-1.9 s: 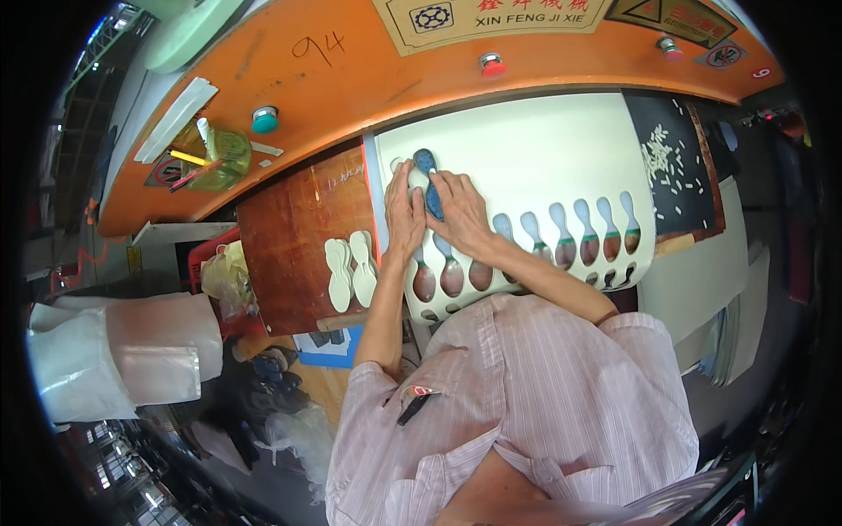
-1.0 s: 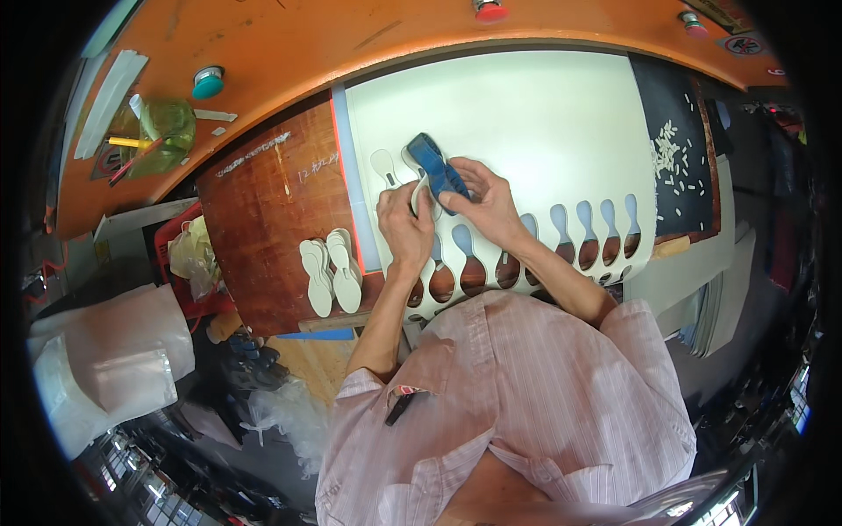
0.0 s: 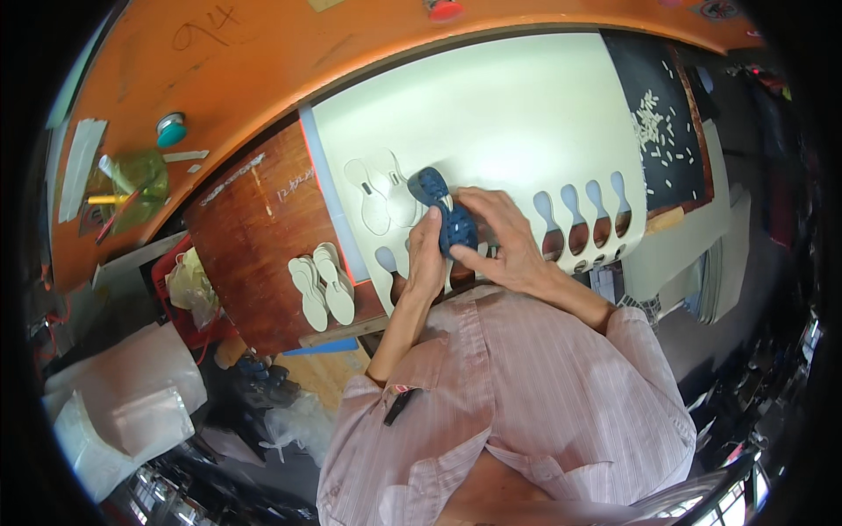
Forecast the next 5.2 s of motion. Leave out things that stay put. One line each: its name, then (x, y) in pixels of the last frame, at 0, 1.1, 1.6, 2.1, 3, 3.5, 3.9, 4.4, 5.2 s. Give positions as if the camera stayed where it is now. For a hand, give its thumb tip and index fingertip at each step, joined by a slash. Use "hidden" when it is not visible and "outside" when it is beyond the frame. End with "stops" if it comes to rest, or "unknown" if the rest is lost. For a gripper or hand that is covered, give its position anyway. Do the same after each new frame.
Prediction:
blue insole-shaped cutting die: (445, 210) (593, 243) (606, 252) (543, 206) (441, 166) (483, 265) stops
large white sheet with insole cutouts: (480, 151) (480, 151) (480, 151) (480, 151) (489, 152) (485, 118) (500, 107) (510, 122) (489, 165)
sliding wooden press table: (261, 237) (261, 237) (261, 237) (261, 237) (262, 233) (241, 231) (227, 228) (228, 262) (262, 243)
left hand: (432, 207)/(461, 205) (552, 219)/(555, 244) (571, 227)/(571, 247) (508, 193)/(528, 195) (379, 285)/(372, 278) (368, 241)/(360, 236) (359, 224)/(353, 214) (352, 219)/(348, 211) (389, 262)/(367, 239)
right hand: (455, 245)/(459, 196) (558, 249)/(569, 227) (589, 263)/(597, 263) (516, 249)/(535, 197) (438, 200)/(453, 148) (629, 151)/(630, 139) (709, 202)/(703, 193) (667, 201)/(655, 199) (572, 200)/(600, 172)

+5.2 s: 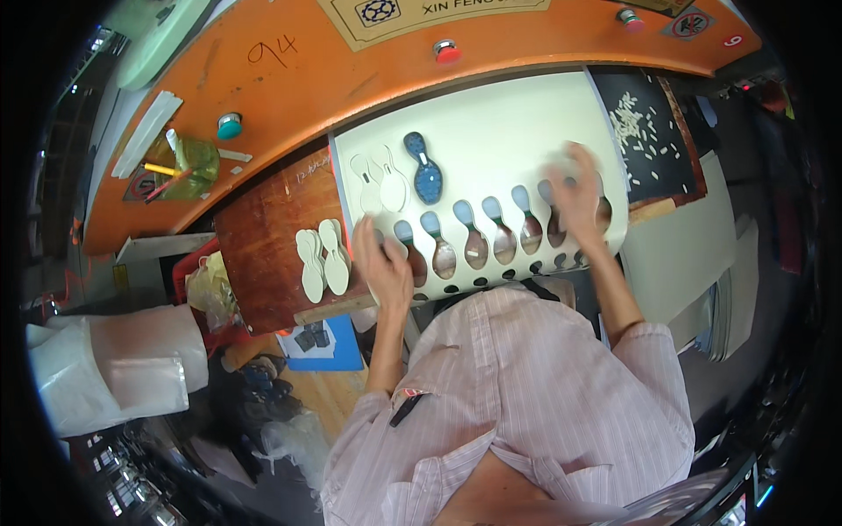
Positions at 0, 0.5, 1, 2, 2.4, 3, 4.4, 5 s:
blue insole-shaped cutting die: (424, 167) (434, 162) (459, 157) (458, 132) hidden hidden (565, 140) (685, 230)
large white sheet with insole cutouts: (479, 168) (479, 168) (479, 168) (487, 145) (493, 147) (480, 135) (474, 166) (474, 166)
sliding wooden press table: (276, 237) (276, 237) (276, 237) (262, 233) (256, 253) (252, 246) (270, 235) (270, 235)
left hand: (386, 239)/(369, 217) (429, 217)/(414, 187) (426, 221)/(412, 197) (427, 215)/(404, 207) (414, 200)/(397, 191) (409, 202)/(393, 192) (435, 194)/(411, 165) (426, 186)/(404, 160)
right hand: (544, 180)/(564, 154) (447, 227)/(450, 183) (467, 214)/(468, 172) (671, 113)/(665, 111) (642, 200)/(646, 194) (618, 189)/(617, 185) (582, 156)/(568, 142) (696, 245)/(682, 237)

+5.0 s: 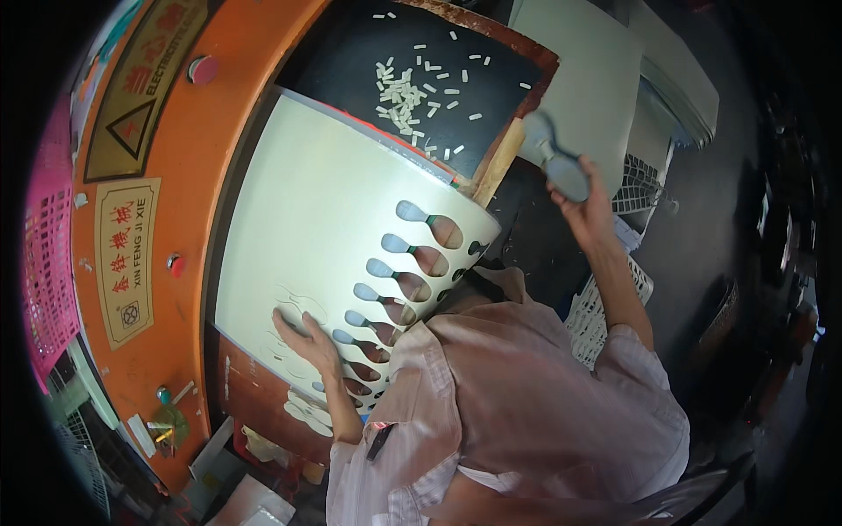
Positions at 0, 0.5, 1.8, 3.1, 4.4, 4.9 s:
blue insole-shaped cutting die: (555, 158) (522, 162) (308, 272) hidden (290, 249) (295, 236)
large white sheet with insole cutouts: (335, 230) (335, 230) (335, 230) (311, 230) (301, 244) (301, 244)
sliding wooden press table: (263, 401) (263, 401) (263, 401) (259, 433) (234, 401) (234, 401)
left hand: (306, 317)/(277, 312) (308, 315)/(279, 311) (333, 352)/(315, 349) (296, 332)/(290, 331) (307, 273)/(272, 266) (305, 304)/(281, 298)
right hand: (583, 161)/(561, 158) (530, 165)/(520, 166) (333, 292)/(315, 258) (424, 152)/(431, 143) (313, 258)/(308, 231) (326, 255)/(302, 220)

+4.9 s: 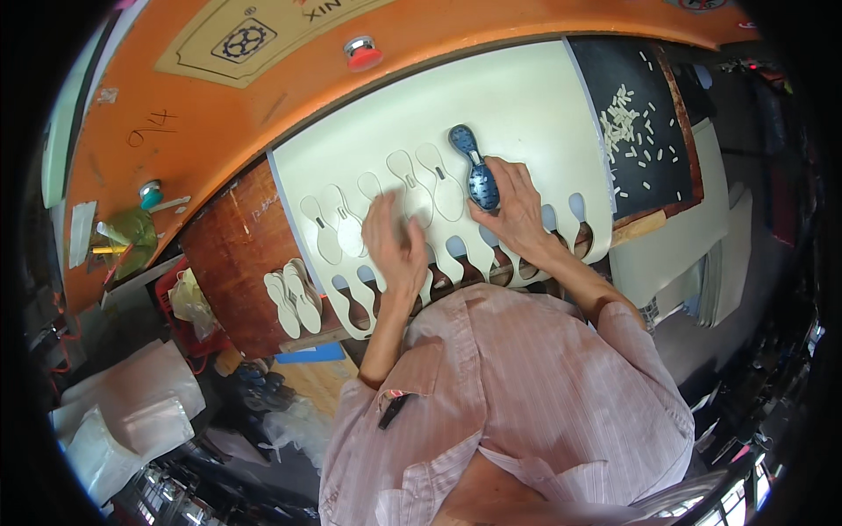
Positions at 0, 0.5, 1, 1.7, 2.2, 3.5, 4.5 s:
blue insole-shaped cutting die: (476, 167) (477, 149) (477, 149) (477, 149) (477, 149) (509, 159) hidden
large white sheet with insole cutouts: (441, 160) (441, 151) (452, 147) (446, 153) (442, 158) (442, 158) (449, 140)
sliding wooden press table: (237, 260) (232, 274) (216, 267) (218, 278) (229, 263) (229, 263) (210, 267)
left hand: (410, 223)/(390, 199) (387, 254)/(359, 252) (372, 225)/(352, 225) (369, 223)/(350, 219) (411, 246)/(383, 229) (415, 274)/(409, 261) (399, 211)/(372, 203)
right hand: (474, 201)/(489, 158) (493, 173)/(514, 137) (662, 196)/(661, 186) (604, 202)/(603, 195) (527, 195)/(558, 157) (501, 194)/(520, 152) (649, 208)/(651, 200)

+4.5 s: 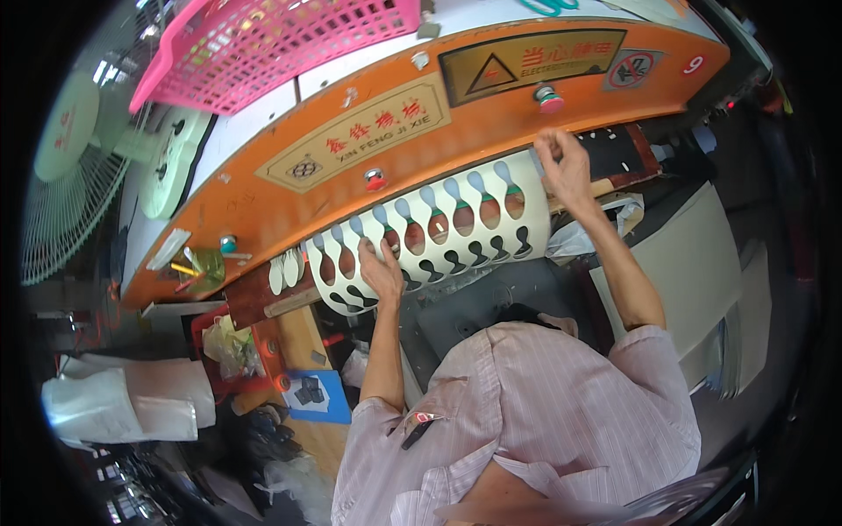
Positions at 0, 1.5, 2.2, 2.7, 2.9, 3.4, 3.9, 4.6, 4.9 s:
blue insole-shaped cutting die: hidden (450, 197) (548, 128) (602, 112) (552, 210) (485, 173) (497, 184) (504, 189) (505, 188)
large white sheet with insole cutouts: (421, 197) (428, 224) stops
sliding wooden press table: (251, 293) (282, 283) stops
left hand: (383, 241)/(365, 239) (445, 216)/(428, 192) (441, 236)/(421, 214) unknown
right hand: (539, 143)/(542, 140) (456, 227)/(461, 195) (584, 140)/(554, 140) (630, 127)/(596, 127) (568, 207)/(552, 219) (485, 199)/(498, 171) (500, 195)/(507, 178) (511, 200)/(513, 189) (514, 198)/(520, 195)

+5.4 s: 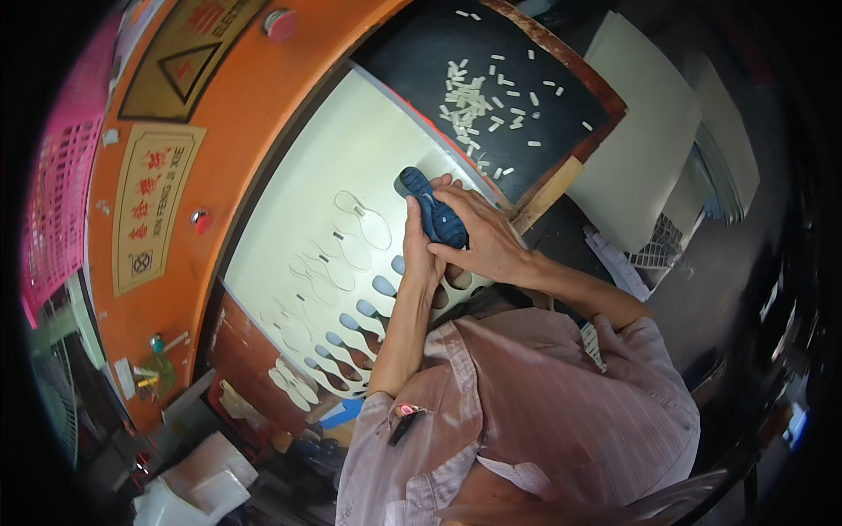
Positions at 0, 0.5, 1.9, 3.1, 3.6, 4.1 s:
blue insole-shaped cutting die: (432, 208) (377, 193) (369, 190) (369, 190) (438, 260) (469, 234)
large white sheet with insole cutouts: (358, 217) (358, 217) (322, 221) (349, 256) (370, 268) (370, 268)
sliding wooden press table: (250, 366) (250, 366) (220, 372) (241, 377) (259, 379) (259, 379)
left hand: (405, 193)/(440, 176) (369, 330)/(359, 324) (306, 287)/(292, 290) (350, 332)/(323, 331) (434, 262)/(405, 234) (442, 268)/(414, 243)
right hand: (439, 243)/(440, 191) (396, 217)/(390, 176) (380, 99)/(386, 93) (487, 217)/(498, 200) (449, 275)/(448, 239) (484, 253)/(486, 215)

